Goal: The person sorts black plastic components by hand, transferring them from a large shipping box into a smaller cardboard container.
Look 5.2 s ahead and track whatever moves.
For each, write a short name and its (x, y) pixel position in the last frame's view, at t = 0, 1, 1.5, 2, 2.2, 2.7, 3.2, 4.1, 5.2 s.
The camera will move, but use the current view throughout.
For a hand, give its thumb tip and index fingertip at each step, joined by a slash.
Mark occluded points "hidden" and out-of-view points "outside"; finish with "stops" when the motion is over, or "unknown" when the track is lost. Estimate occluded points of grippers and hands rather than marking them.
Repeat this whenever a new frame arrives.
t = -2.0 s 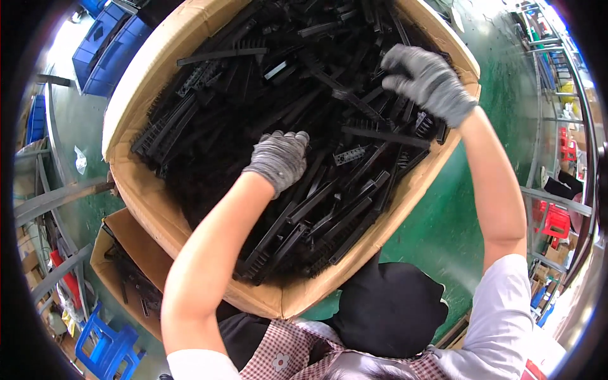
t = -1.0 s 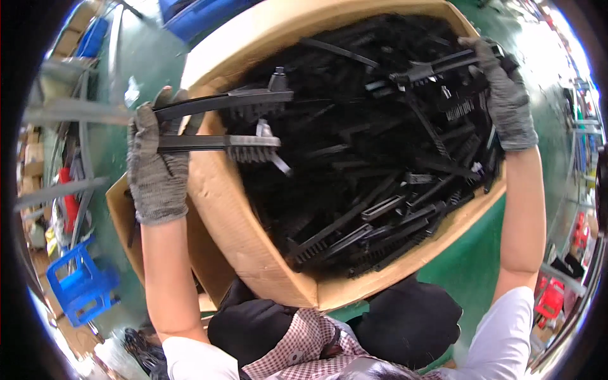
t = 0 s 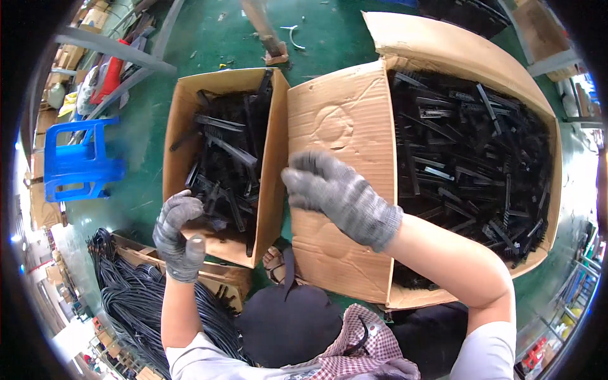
bunch of black plastic brush parts: hidden hidden hidden (439, 172) (449, 145) (162, 197) hidden hidden hidden
bunch of black plastic brush parts: hidden hidden (480, 166) (485, 180) (543, 185) (323, 130) hidden hidden hidden
left hand: (203, 234)/(195, 209) (395, 177)/(403, 171) (422, 176)/(423, 167) (436, 175)/(434, 166) (457, 119)/(446, 114) (169, 199)/(152, 199) (356, 185)/(358, 176) (417, 169)/(418, 158) (459, 164)/(469, 148)
right hand: (292, 175)/(294, 172) (501, 184)/(507, 177) (481, 181)/(476, 167) (493, 184)/(490, 175) (534, 177)/(539, 174) (334, 113)/(333, 99) (389, 267)/(385, 252) (474, 171)/(470, 165) (483, 186)/(481, 173)

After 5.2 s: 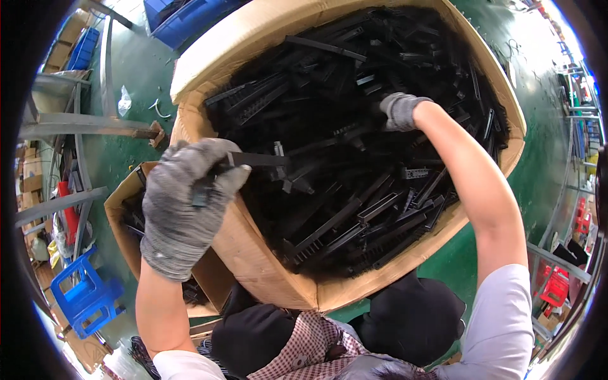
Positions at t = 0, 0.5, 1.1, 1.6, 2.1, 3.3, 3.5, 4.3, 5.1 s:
bunch of black plastic brush parts: (257, 165) (228, 185) (119, 286) hidden hidden hidden hidden hidden hidden
bunch of black plastic brush parts: hidden (390, 52) (184, 241) hidden hidden hidden hidden hidden hidden
bunch of black plastic brush parts: hidden hidden hidden hidden hidden (308, 174) (279, 177) (144, 285) hidden
bunch of black plastic brush parts: hidden hidden hidden hidden hidden (432, 144) (441, 107) (137, 243) hidden
left hand: (237, 174)/(233, 152) (209, 163)/(197, 149) (108, 306)/(105, 305) (153, 279)/(144, 267) (291, 186)/(293, 172) (298, 175)/(296, 168) (280, 169)/(280, 166) (160, 301)/(144, 288) (289, 189)/(289, 179)
right hand: (389, 126)/(381, 112) (391, 73)/(399, 48) (176, 236)/(175, 226) (216, 297)/(218, 284) (471, 169)/(469, 158) (447, 126)/(441, 122) (455, 115)/(450, 99) (144, 247)/(147, 228) (468, 176)/(470, 171)

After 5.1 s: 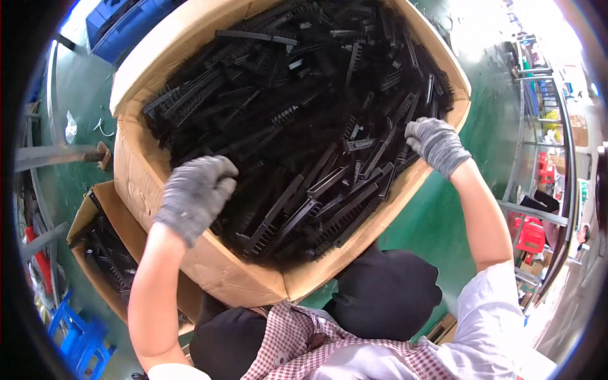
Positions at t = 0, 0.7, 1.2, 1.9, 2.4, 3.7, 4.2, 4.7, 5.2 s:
bunch of black plastic brush parts: hidden (274, 196) (280, 179) (96, 293) (125, 298) hidden hidden hidden hidden
bunch of black plastic brush parts: hidden hidden (312, 200) (212, 179) (92, 259) hidden hidden hidden hidden
bunch of black plastic brush parts: hidden hidden hidden hidden hidden (301, 191) (330, 171) (378, 104) (393, 93)
bunch of black plastic brush parts: hidden hidden hidden hidden hidden hidden hidden (299, 180) (283, 154)
left hand: (231, 181)/(230, 171) (278, 207)/(265, 186) (280, 192)/(272, 183) (87, 310)/(78, 293) (120, 319)/(94, 307) (256, 196)/(252, 188) (259, 193)/(250, 186) (299, 194)/(282, 189) (248, 172)/(241, 166)
right hand: (411, 140)/(413, 136) (330, 190)/(312, 174) (316, 216)/(308, 201) (235, 111)/(240, 89) (87, 221)/(103, 189) (323, 169)/(314, 165) (367, 156)/(359, 148) (403, 135)/(400, 131) (426, 121)/(408, 121)

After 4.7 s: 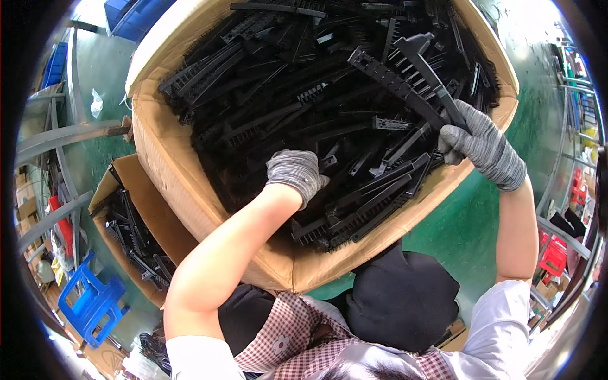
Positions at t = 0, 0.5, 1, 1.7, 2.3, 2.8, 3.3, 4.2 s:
bunch of black plastic brush parts: (418, 87) (437, 76) (181, 191) hidden hidden hidden hidden hidden
bunch of black plastic brush parts: (325, 163) (299, 138) (88, 269) hidden hidden hidden hidden hidden
bunch of black plastic brush parts: hidden hidden hidden hidden hidden (387, 178) (352, 193) (101, 306)
bunch of black plastic brush parts: hidden hidden hidden hidden hidden hidden (402, 155) (148, 217)
left hand: (323, 179)/(305, 172) (257, 157)/(250, 150) (74, 305)/(76, 291) (132, 267)/(122, 265) (337, 204)/(326, 173) (387, 203)/(380, 170) (358, 206)/(352, 186) (100, 307)/(93, 307)
right hand: (445, 129)/(442, 123) (475, 119)/(452, 114) (204, 229)/(227, 218) (190, 210)/(192, 197) (377, 179)/(369, 159) (428, 152)/(414, 132) (418, 151)/(405, 141) (170, 250)/(180, 225)

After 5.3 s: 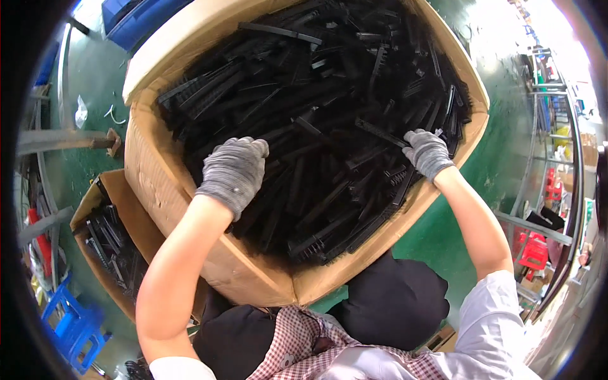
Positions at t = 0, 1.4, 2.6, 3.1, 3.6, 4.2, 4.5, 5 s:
bunch of black plastic brush parts: (399, 144) (454, 132) (432, 120) (437, 106) (360, 38) (433, 61) (345, 139) hidden
bunch of black plastic brush parts: hidden hidden (294, 152) (247, 39) (259, 29) (266, 43) (70, 179) (99, 302)
left hand: (257, 156)/(259, 154) (335, 150)/(335, 144) (282, 145)/(279, 142) (248, 52)/(234, 41) (249, 25)/(246, 17) (214, 47)/(204, 33) (59, 227)/(60, 221) (96, 322)/(93, 322)
right hand: (407, 148)/(410, 141) (407, 127)/(409, 116) (402, 125)/(392, 121) (405, 99)/(405, 92) (363, 44)/(360, 32) (451, 48)/(443, 40) (332, 65)/(319, 70) (84, 243)/(98, 234)

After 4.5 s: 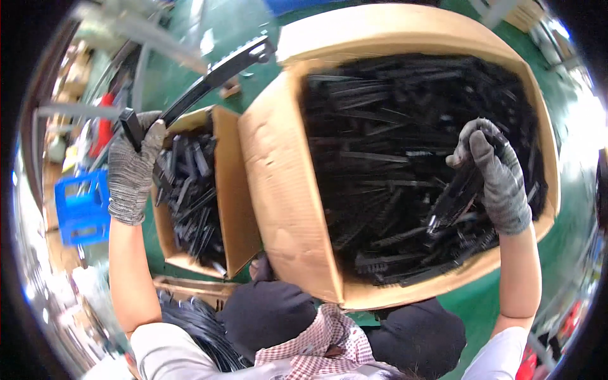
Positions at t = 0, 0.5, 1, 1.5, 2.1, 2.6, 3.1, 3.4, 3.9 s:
bunch of black plastic brush parts: (195, 93) (138, 210) hidden hidden hidden hidden hidden hidden hidden
bunch of black plastic brush parts: hidden hidden hidden hidden hidden (463, 213) (442, 189) (395, 200) (427, 198)
bunch of black plastic brush parts: hidden hidden hidden hidden (487, 245) (542, 233) (526, 214) (526, 221) (547, 205)
left hand: (159, 125)/(160, 122) (123, 224)/(118, 223) (210, 205)/(206, 195) (437, 224)/(433, 217) (450, 214)/(449, 211) (453, 218)/(455, 203) (434, 191)/(439, 181) (416, 216)/(413, 199) (424, 202)/(417, 190)
right hand: (475, 134)/(462, 131) (166, 154)/(183, 156) (436, 234)/(438, 228) (471, 255)/(467, 250) (481, 263)/(480, 252) (521, 225)/(528, 213) (494, 218)/(495, 214) (501, 221)/(500, 217) (572, 212)/(574, 204)

